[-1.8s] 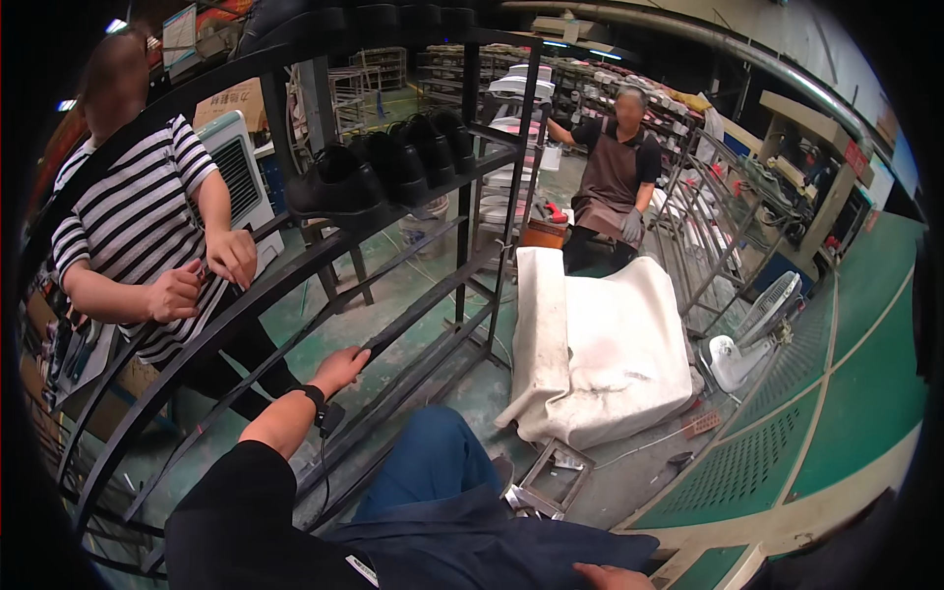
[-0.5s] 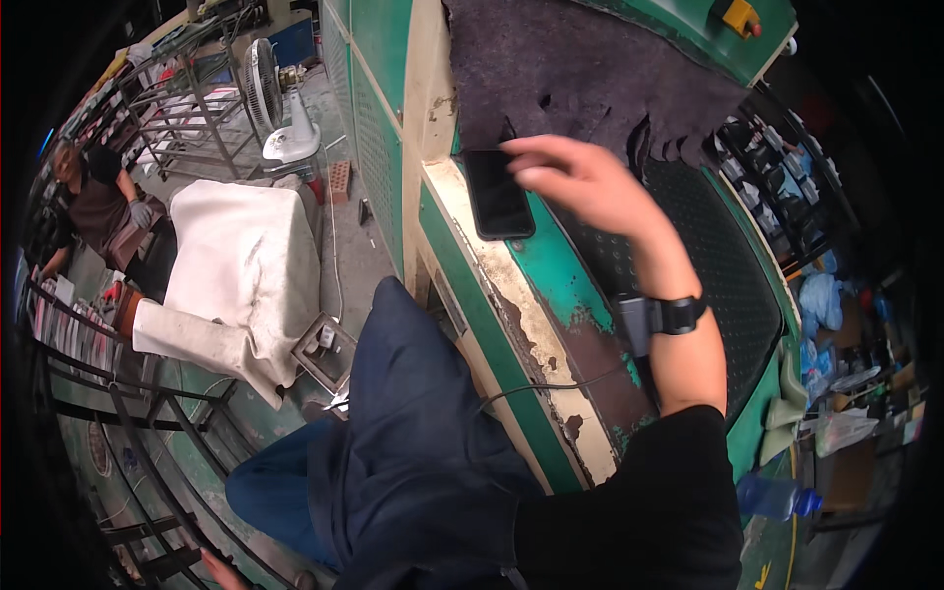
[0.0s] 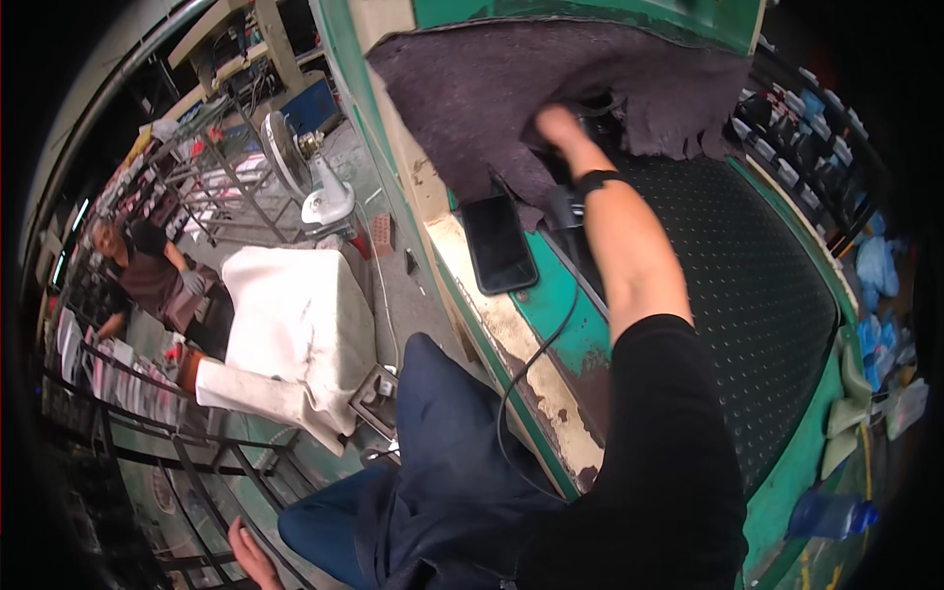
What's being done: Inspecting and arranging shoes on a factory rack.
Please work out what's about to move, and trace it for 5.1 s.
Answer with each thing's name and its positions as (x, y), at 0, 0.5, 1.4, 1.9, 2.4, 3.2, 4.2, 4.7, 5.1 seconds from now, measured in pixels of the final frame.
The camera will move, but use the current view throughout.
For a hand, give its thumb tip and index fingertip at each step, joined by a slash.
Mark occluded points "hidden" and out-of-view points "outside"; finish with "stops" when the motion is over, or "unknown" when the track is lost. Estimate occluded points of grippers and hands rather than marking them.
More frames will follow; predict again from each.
black leather shoe: hidden hidden hidden (379, 453) (417, 466) (392, 492) (381, 487) (382, 489) (407, 480)
left hand: (246, 524)/(242, 513) (302, 494)/(304, 486) (350, 458)/(353, 443) (403, 488)/(402, 385) (379, 479)/(400, 453) (383, 487)/(391, 477) (385, 488)/(394, 465) (424, 496)/(404, 470) (374, 506)/(385, 477)
right hand: (553, 117)/(551, 122) (595, 109)/(577, 99) (238, 297)/(235, 262) (389, 305)/(391, 272) (397, 372)/(394, 382) (360, 425)/(352, 422) (365, 405)/(359, 417) (345, 402)/(339, 415) (381, 388)/(379, 396)

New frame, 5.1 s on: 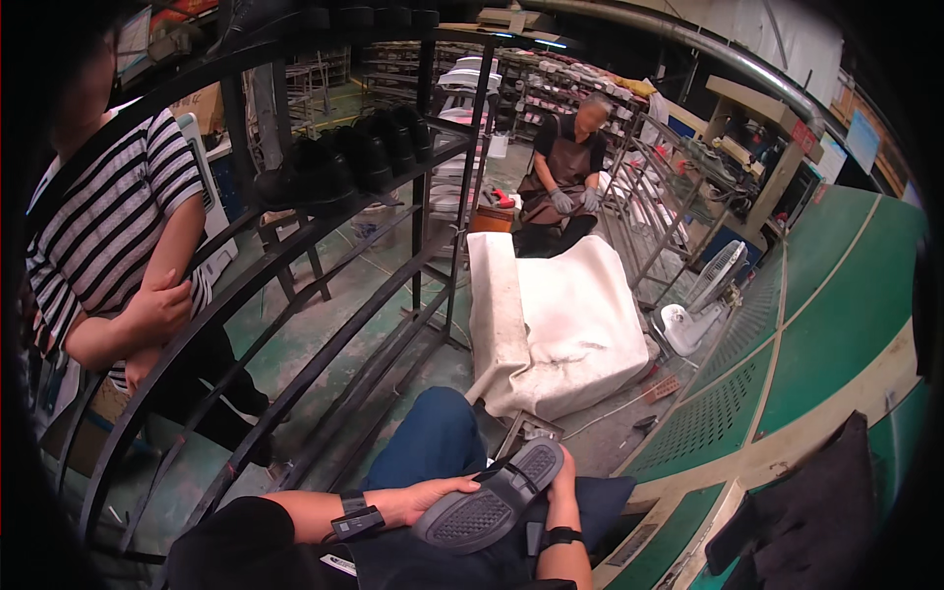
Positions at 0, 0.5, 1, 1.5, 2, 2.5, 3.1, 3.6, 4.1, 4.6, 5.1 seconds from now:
black leather shoe: (491, 499) (429, 342) (420, 413) (399, 413) (379, 430) (366, 385) stops
green plastic shoe last: hidden (534, 411) (556, 189) stops
left hand: (475, 486)/(498, 484) (417, 390)/(485, 361) (395, 451)/(368, 353) (394, 410)/(398, 406) (386, 433)/(384, 430) (397, 405)/(402, 403) (451, 405)/(458, 402) (473, 423)/(474, 416) (475, 423)/(475, 418) (466, 420)/(466, 414) (473, 425)/(475, 419)
right hand: (555, 443)/(542, 440) (566, 454)/(527, 437) (475, 392)/(444, 401) (426, 409)/(428, 382) (531, 459)/(528, 453) (493, 459)/(489, 437) (777, 535)/(771, 524) (710, 306)/(704, 298) (772, 307)/(768, 303) (804, 531)/(800, 533) (777, 566)/(786, 568)

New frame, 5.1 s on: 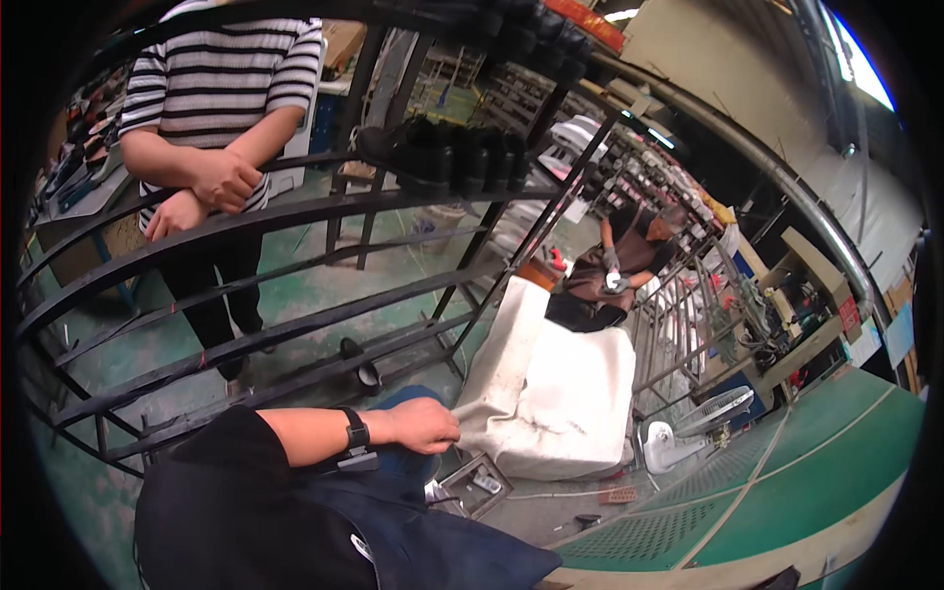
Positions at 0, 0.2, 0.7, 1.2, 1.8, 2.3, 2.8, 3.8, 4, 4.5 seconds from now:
black leather shoe: hidden hidden hidden hidden outside (419, 513) (430, 519) (440, 501) (438, 496) (427, 502)
left hand: (446, 446)/(450, 441) (454, 435)/(460, 430) (458, 436)/(464, 432) (489, 541)/(499, 547) outside (417, 480)/(427, 516) (427, 496)/(433, 525) (427, 475)/(445, 510) (438, 472)/(454, 505) (415, 480)/(434, 515)

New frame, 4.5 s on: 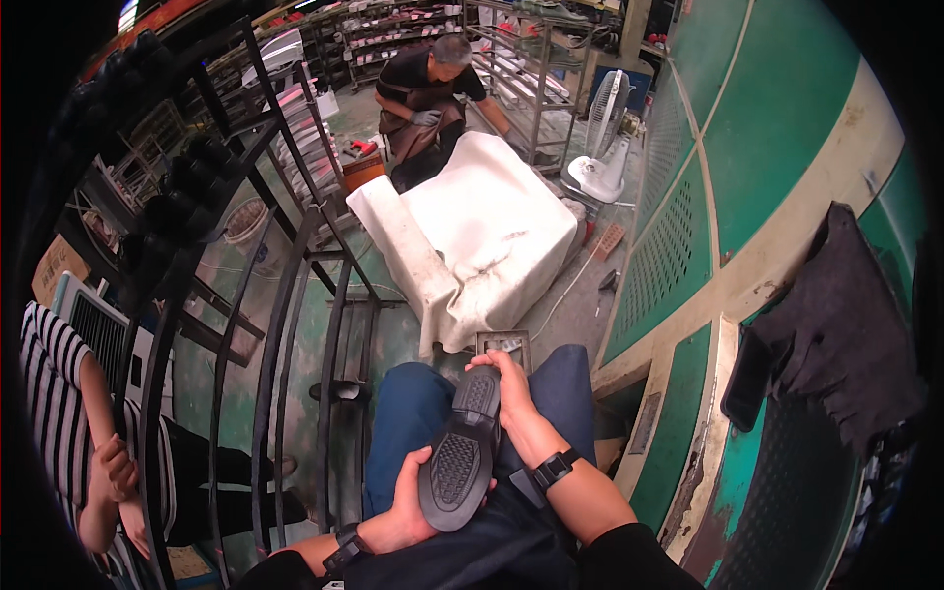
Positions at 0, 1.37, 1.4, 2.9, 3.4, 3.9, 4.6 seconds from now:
black leather shoe: (462, 447) (466, 452) (466, 450) (321, 395) (356, 324) (348, 392) (362, 450)
left hand: (430, 450)/(477, 450) (440, 438)/(481, 446) (441, 438)/(483, 446) (350, 461)/(296, 408) (316, 431)/(340, 396) (368, 465)/(351, 452) (354, 440)/(355, 443)
right hand: (493, 352)/(475, 364) (490, 348)/(471, 350) (494, 344)/(473, 347) (369, 405)/(364, 366) (380, 434)/(399, 341) (382, 432)/(380, 369) (451, 369)/(445, 319)

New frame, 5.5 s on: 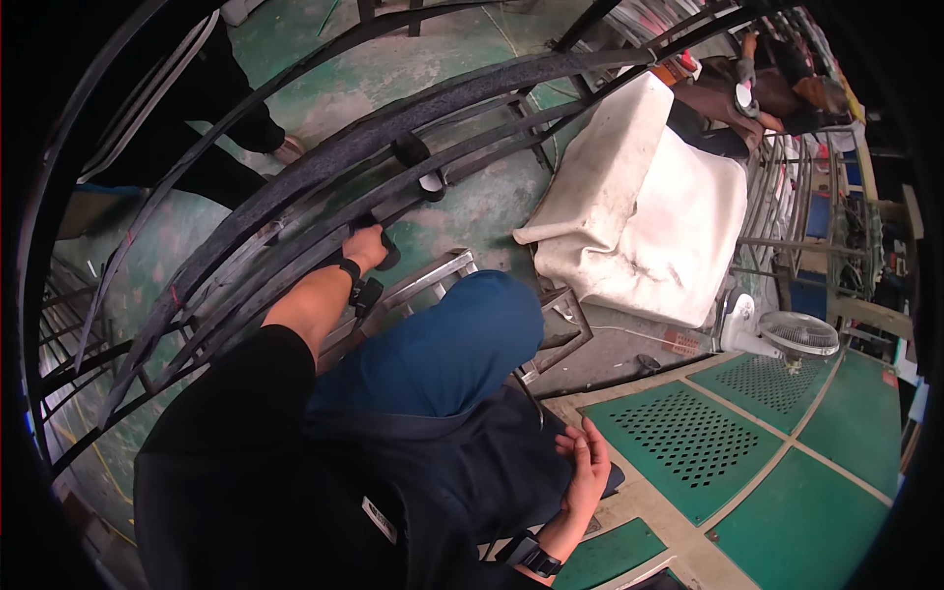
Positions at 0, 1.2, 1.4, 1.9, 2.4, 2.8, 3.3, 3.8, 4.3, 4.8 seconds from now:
black leather shoe: (375, 242) (407, 263) stops
left hand: (379, 247)/(379, 236) (547, 456)/(593, 436) (560, 470)/(601, 442) (647, 477)/(745, 416) (536, 172)/(561, 119) (417, 161)/(444, 107) (427, 163)/(440, 118) (433, 163)/(441, 129) (430, 154)/(436, 119) (412, 128)/(426, 105)
right hand: (581, 439)/(586, 421) (578, 545)/(592, 508) (561, 517)/(576, 489) (550, 520)/(564, 491) (544, 522)/(561, 490) (546, 523)/(573, 483) (560, 528)/(609, 486) (558, 528)/(601, 486) (541, 524)/(565, 486) outside/(681, 585)

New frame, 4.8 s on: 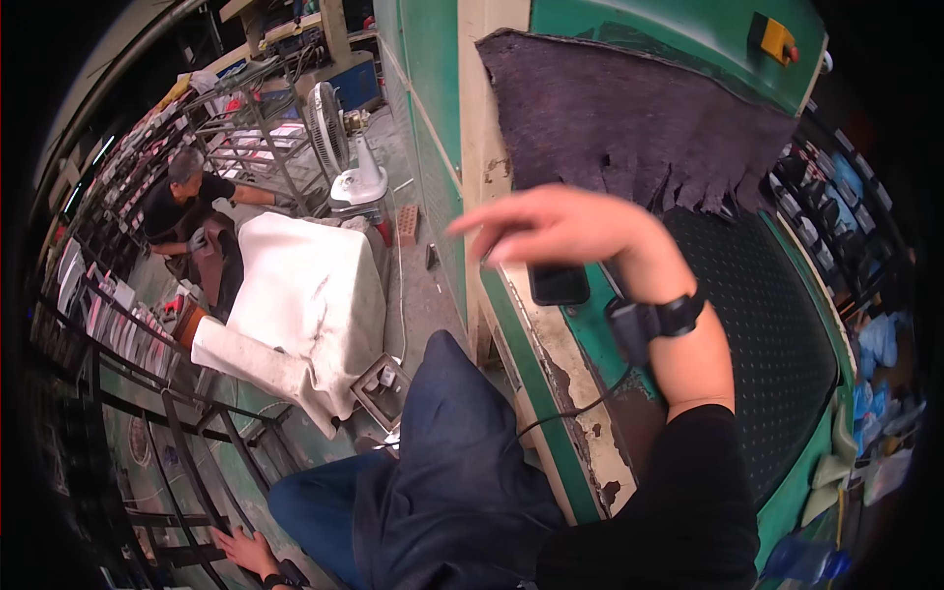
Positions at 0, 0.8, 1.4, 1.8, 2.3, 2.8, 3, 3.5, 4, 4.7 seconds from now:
black leather shoe: hidden hidden hidden hidden (686, 250) (670, 340) (437, 476) (398, 478) (406, 460) (396, 464)
left hand: (252, 539)/(237, 533) (263, 493)/(262, 485) (309, 492)/(302, 481) (314, 494)/(304, 478) (310, 487)/(308, 466) (383, 495)/(387, 396) (406, 524)/(416, 434) (370, 491)/(382, 463) (376, 464)/(391, 460) (365, 472)/(379, 468)
right hand: (498, 260)/(457, 230) (746, 212)/(748, 212) (662, 183)/(678, 181) (710, 278)/(717, 244) (682, 224)/(699, 223) (738, 282)/(650, 257) (487, 331)/(448, 339) (379, 387)/(376, 400) (383, 385)/(381, 398) (360, 384)/(355, 400)

